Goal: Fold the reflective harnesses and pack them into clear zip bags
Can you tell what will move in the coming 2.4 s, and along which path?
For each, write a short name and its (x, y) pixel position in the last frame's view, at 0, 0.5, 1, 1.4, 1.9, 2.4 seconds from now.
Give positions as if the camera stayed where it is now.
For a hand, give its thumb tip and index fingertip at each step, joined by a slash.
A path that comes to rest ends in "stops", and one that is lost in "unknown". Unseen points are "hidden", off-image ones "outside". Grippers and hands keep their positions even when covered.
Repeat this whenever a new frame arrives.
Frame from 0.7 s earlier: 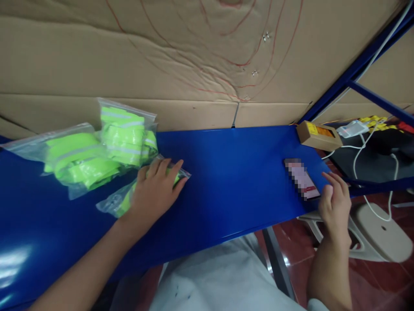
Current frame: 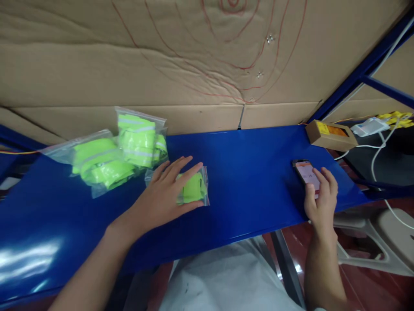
clear zip bag with neon yellow reflective harness: (180, 186) (185, 188) (172, 203) (191, 189) (199, 196) (203, 202)
left hand: (201, 200)/(202, 165) (196, 181)/(188, 158) (187, 177)/(185, 160) (181, 175)/(173, 161) (185, 174)/(185, 172) (188, 180)/(189, 179)
right hand: (308, 185)/(313, 169) (206, 193)/(202, 176) (204, 207)/(192, 185) (212, 184)/(210, 162) (221, 168)/(219, 171) (220, 177)/(225, 177)

